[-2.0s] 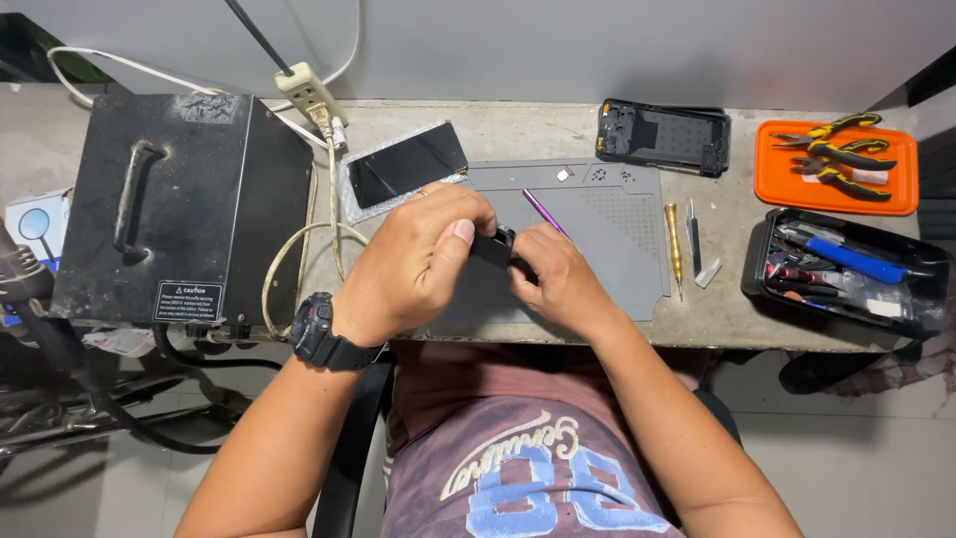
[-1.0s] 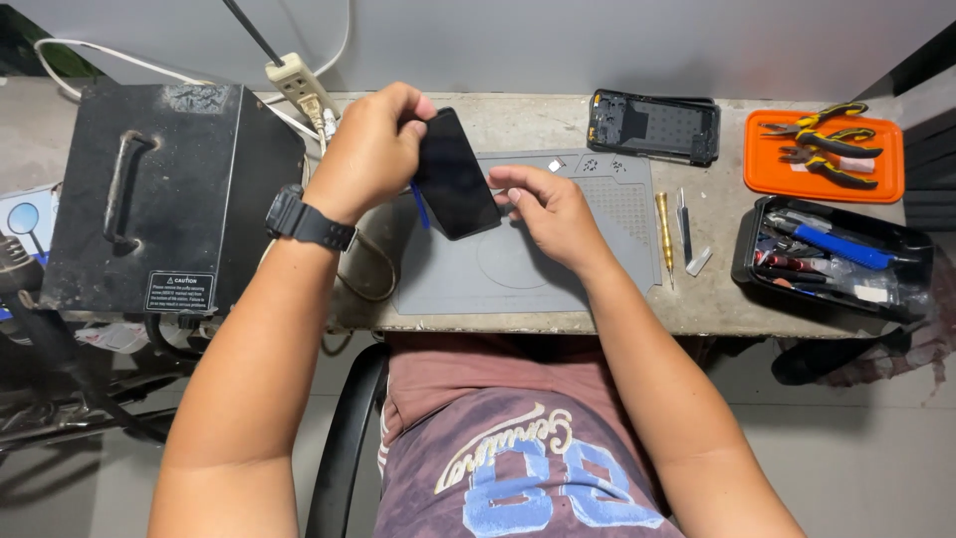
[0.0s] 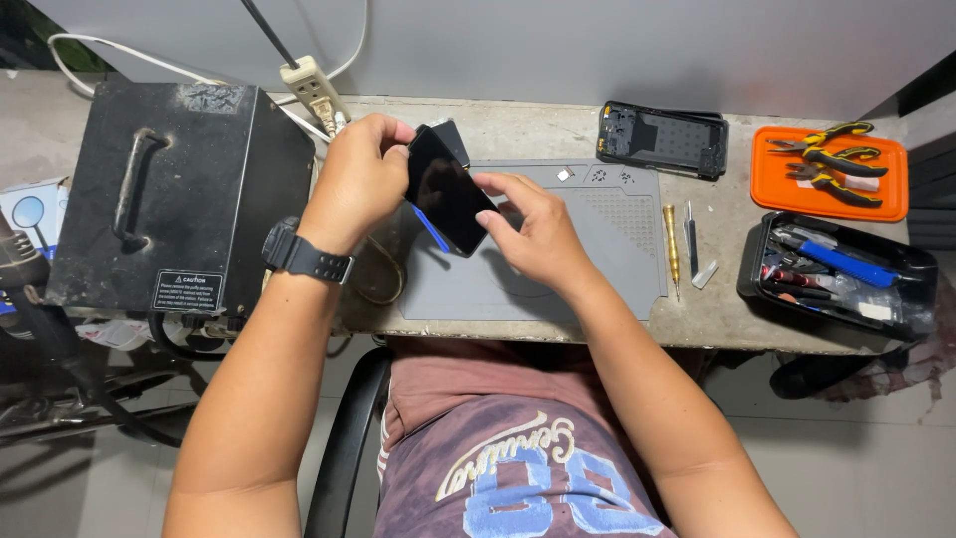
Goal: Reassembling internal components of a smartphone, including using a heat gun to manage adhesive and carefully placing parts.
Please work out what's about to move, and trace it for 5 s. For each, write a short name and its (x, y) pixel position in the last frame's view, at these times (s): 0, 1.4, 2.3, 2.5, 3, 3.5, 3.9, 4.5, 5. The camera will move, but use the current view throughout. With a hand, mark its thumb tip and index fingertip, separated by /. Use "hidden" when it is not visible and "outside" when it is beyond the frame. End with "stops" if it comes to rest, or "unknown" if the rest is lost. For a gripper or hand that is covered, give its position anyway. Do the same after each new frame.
black smartphone: (445, 190) (476, 204) (489, 205) (490, 204) (502, 212) (501, 211) (508, 209) (505, 210) (500, 215)
metal tweezers: (692, 241) (692, 241) (692, 241) (692, 241) (692, 241) (692, 241) (688, 220) (703, 213) (634, 220)
left hand: (402, 150)/(415, 138) (496, 236)/(474, 160) (510, 237)/(486, 163) (516, 234)/(488, 163) (533, 225)/(501, 165) (525, 234)/(490, 170) (522, 232)/(500, 170) (517, 234)/(497, 171) (527, 230)/(492, 164)
right hand: (480, 214)/(474, 179) (485, 247)/(481, 145) (496, 247)/(493, 151) (515, 246)/(513, 151) (597, 212)/(593, 204) (717, 234)/(708, 220) (690, 241)/(695, 235) (700, 211)/(702, 189) (624, 212)/(617, 198)

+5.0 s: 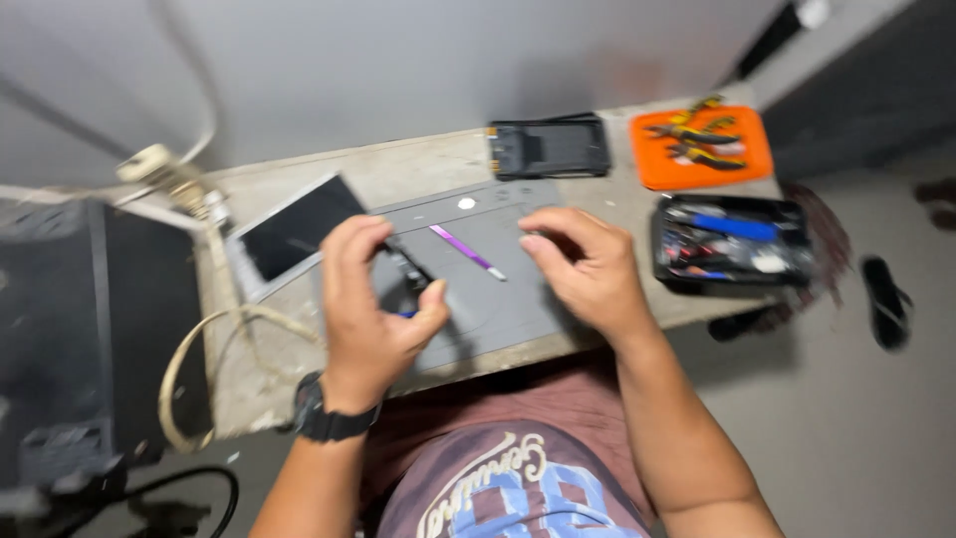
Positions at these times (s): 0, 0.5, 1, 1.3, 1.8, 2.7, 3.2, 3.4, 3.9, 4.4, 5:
black smartphone: (406, 271) (386, 290) (397, 288) (411, 283) (432, 287) (436, 302) (430, 301) (430, 297) (425, 281) (443, 279) (438, 278)
metal tweezers: (541, 238) (457, 272) (441, 271) (448, 266) (458, 275) (458, 301) (463, 297) (464, 291) (471, 261) (474, 268) (491, 267)
left hand: (438, 278)/(383, 223) (424, 302)/(352, 253) (428, 296)/(377, 253) (444, 293)/(393, 243) (463, 296)/(418, 246) (464, 318)/(423, 268) (458, 319)/(420, 264) (457, 317)/(421, 260) (460, 286)/(405, 245) (477, 286)/(426, 242) (473, 284)/(423, 236)
right hand: (529, 234)/(518, 223) (467, 280)/(449, 251) (456, 270)/(449, 266) (484, 231)/(451, 256) (490, 251)/(464, 263) (489, 278)/(472, 289) (492, 269)/(466, 283) (500, 258)/(468, 276) (490, 242)/(477, 255) (492, 246)/(481, 258) (523, 235)/(505, 255)

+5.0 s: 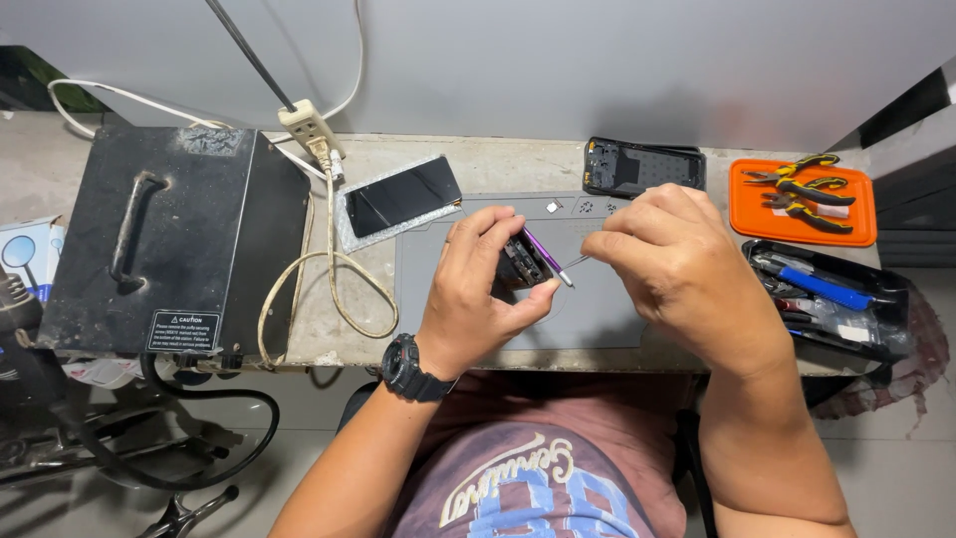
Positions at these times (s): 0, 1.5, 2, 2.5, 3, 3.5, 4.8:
black smartphone: (521, 263) (456, 277) (465, 271) (495, 257) (515, 253) (508, 254) (490, 238)
metal tweezers: (577, 262) (472, 278) (523, 263) (572, 253) (603, 250) (596, 254) (612, 258)
left hand: (552, 277)/(519, 222) (448, 319)/(425, 257) (468, 305)/(444, 240) (516, 278)/(489, 217) (540, 273)/(511, 212) (534, 273)/(501, 215) (522, 264)/(471, 194)
right hand: (614, 238)/(593, 254) (485, 265)/(472, 271) (532, 254)/(521, 259) (586, 243)/(568, 242) (612, 251)/(608, 239) (588, 251)/(584, 243) (520, 267)/(530, 208)

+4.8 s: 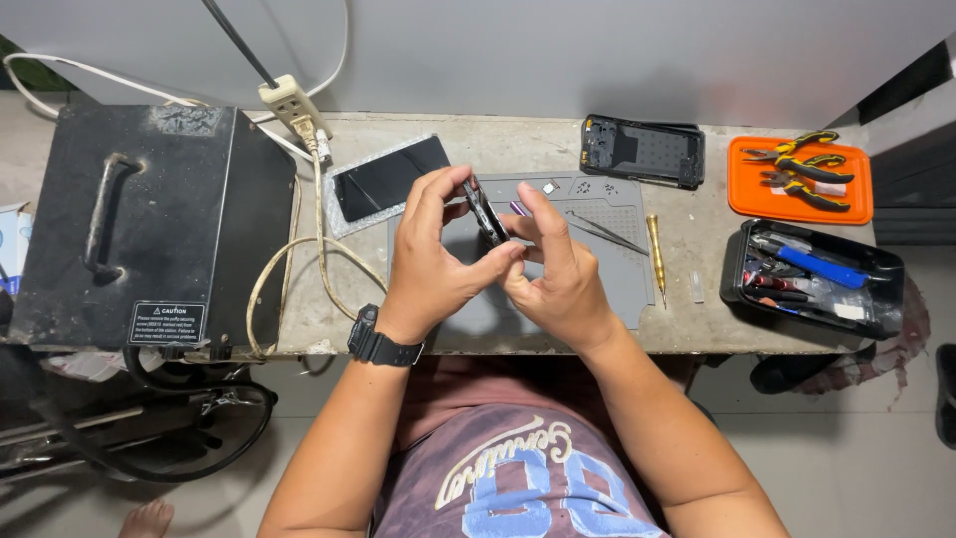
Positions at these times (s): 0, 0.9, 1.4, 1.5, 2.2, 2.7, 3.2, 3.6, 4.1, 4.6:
black smartphone: (487, 218) (475, 211) (416, 255) (421, 261) (398, 276) (378, 280) (380, 271) (357, 282) (157, 485) (118, 501)
left hand: (520, 244)/(466, 172) (494, 202)/(441, 153) (387, 247)/(369, 195) (390, 259)/(371, 203) (382, 289)/(349, 229) (407, 320)/(353, 239) (419, 313)/(360, 228) (398, 319)/(338, 242) outside/(67, 438) outside/(33, 474)
right hand: (518, 248)/(528, 186) (545, 232)/(544, 206) (453, 315)/(449, 236) (437, 322)/(432, 236) (420, 318)/(405, 242) (404, 325)/(389, 238) (408, 315)/(403, 218) (391, 325)/(382, 226) (300, 342)/(287, 340) (223, 397)/(196, 399)

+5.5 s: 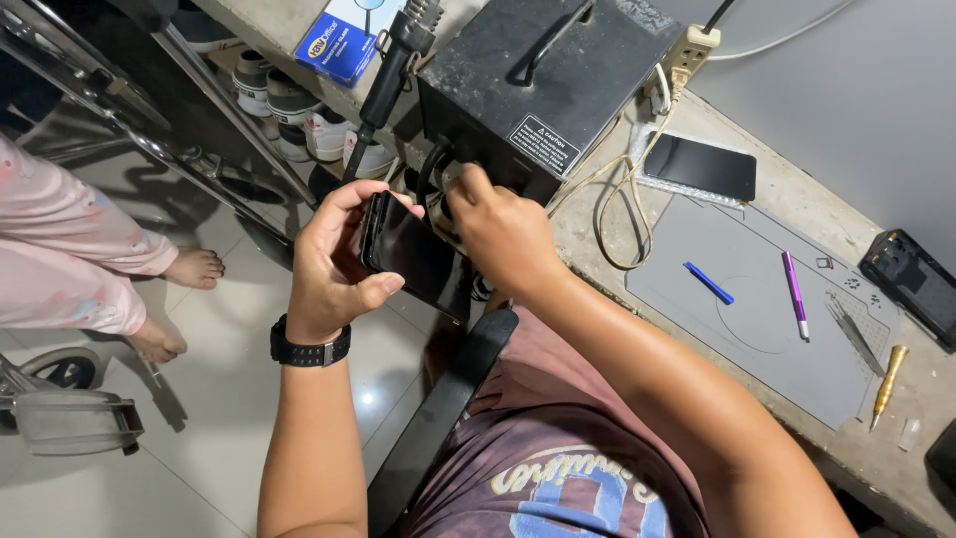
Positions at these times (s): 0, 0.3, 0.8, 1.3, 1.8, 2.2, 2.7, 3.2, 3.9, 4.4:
black smartphone: (417, 256) (410, 256) (406, 250) (407, 246) (409, 247) (405, 249) (402, 249) (385, 248) (411, 266) (625, 296)
heat gun wand with black hose: (396, 63) (396, 63) (396, 63) (396, 63) (396, 63) (396, 63) (396, 63) (408, 53) outside hidden
left hand: (409, 278)/(387, 191) (402, 280)/(379, 192) (394, 276)/(371, 188) (393, 273)/(372, 183) (398, 276)/(373, 185) (394, 278)/(369, 186) (391, 277)/(366, 186) (377, 279)/(345, 188) (389, 289)/(381, 203) (615, 308)/(609, 232)
right hand: (473, 200)/(463, 190) (463, 189)/(459, 198) (460, 186)/(461, 191) (469, 228)/(466, 222) (509, 216)/(503, 210) (510, 214)/(507, 214) (484, 203)/(482, 201) (370, 117)/(370, 111) (370, 97)/(353, 84) unknown

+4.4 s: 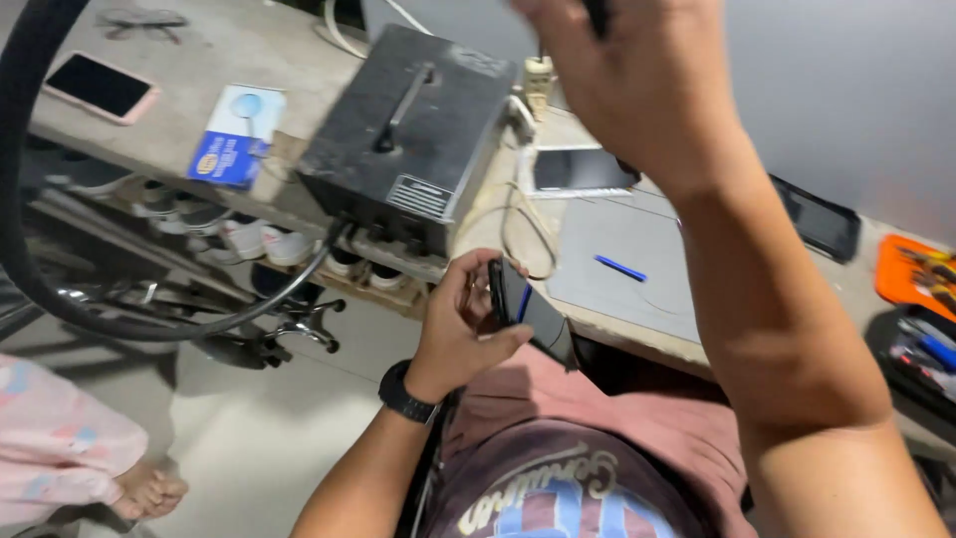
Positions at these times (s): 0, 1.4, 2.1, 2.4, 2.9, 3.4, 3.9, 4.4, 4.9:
black smartphone: (530, 311) (601, 270) (597, 275) (596, 276) (603, 278) (606, 279) (600, 278) (599, 273) (594, 270)
heat gun wand with black hose: hidden (770, 254) (754, 258) (765, 261) (755, 263) (757, 265) (749, 272) (754, 284) (747, 287)
left hand: (525, 324)/(499, 259) (591, 257)/(577, 236) (586, 260)/(559, 221) (588, 263)/(556, 217) (599, 270)/(567, 218) (595, 276)/(568, 224) (592, 282)/(564, 223) (593, 264)/(564, 221) (586, 263)/(558, 221)

